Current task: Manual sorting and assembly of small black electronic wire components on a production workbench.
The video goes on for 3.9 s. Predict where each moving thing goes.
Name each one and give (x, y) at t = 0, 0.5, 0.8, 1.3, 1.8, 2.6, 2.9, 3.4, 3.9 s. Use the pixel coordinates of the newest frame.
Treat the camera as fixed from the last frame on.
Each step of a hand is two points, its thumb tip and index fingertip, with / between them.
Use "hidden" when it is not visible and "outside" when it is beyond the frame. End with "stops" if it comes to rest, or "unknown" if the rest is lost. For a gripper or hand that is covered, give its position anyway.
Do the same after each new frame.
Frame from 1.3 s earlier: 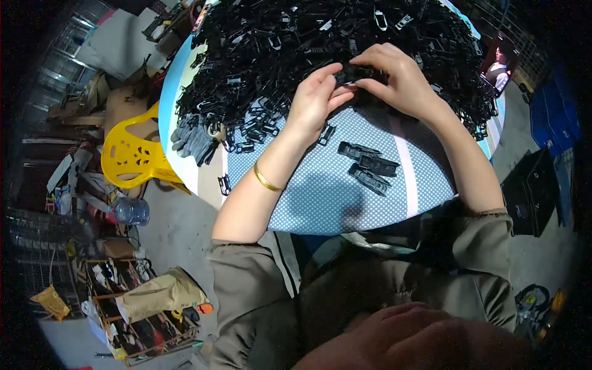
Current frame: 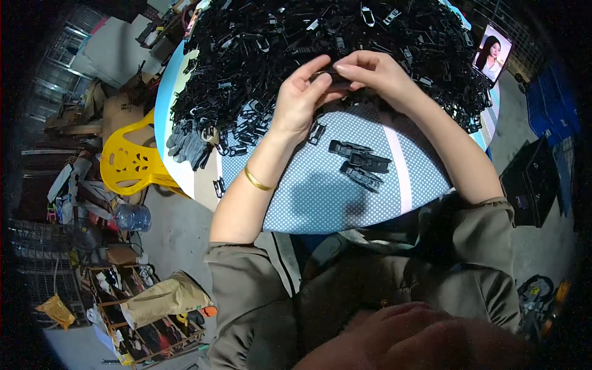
black plastic clip assembly: (335, 80) (378, 129) (369, 144) stops
black plastic clip assembly: hidden hidden hidden (314, 76) (311, 63) (334, 73) (335, 76) (324, 66) (301, 63)
left hand: (327, 75)/(325, 58) (372, 133)/(380, 119) (374, 127)/(379, 123) (306, 67)/(318, 65) (309, 72)/(306, 60) (314, 72)/(326, 68) (320, 72)/(328, 66) (307, 65)/(313, 52) (284, 63)/(291, 58)
right hand: (340, 71)/(337, 65) (378, 19)/(380, 9) (384, 25)/(385, 15) (328, 80)/(321, 62) (362, 79)/(352, 64) (345, 75)/(335, 59) (343, 79)/(333, 65) (331, 78)/(322, 58) (339, 99)/(343, 93)

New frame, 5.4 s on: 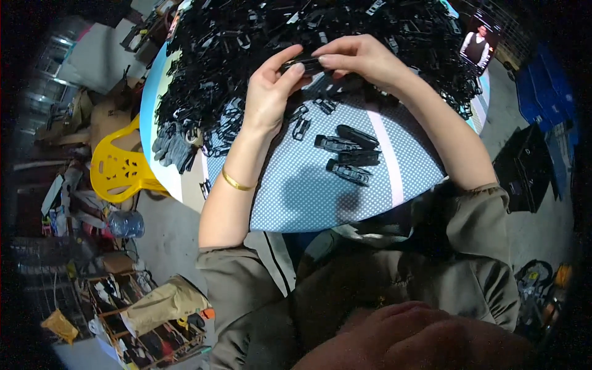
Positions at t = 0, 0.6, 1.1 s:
black plastic clip assembly: (303, 66) (381, 146) (398, 164)
left hand: (301, 65)/(300, 50) (374, 157)/(383, 140) (305, 94)/(302, 78)
right hand: (320, 58)/(315, 56) (328, 105)/(321, 92) (356, 27)/(350, 14)

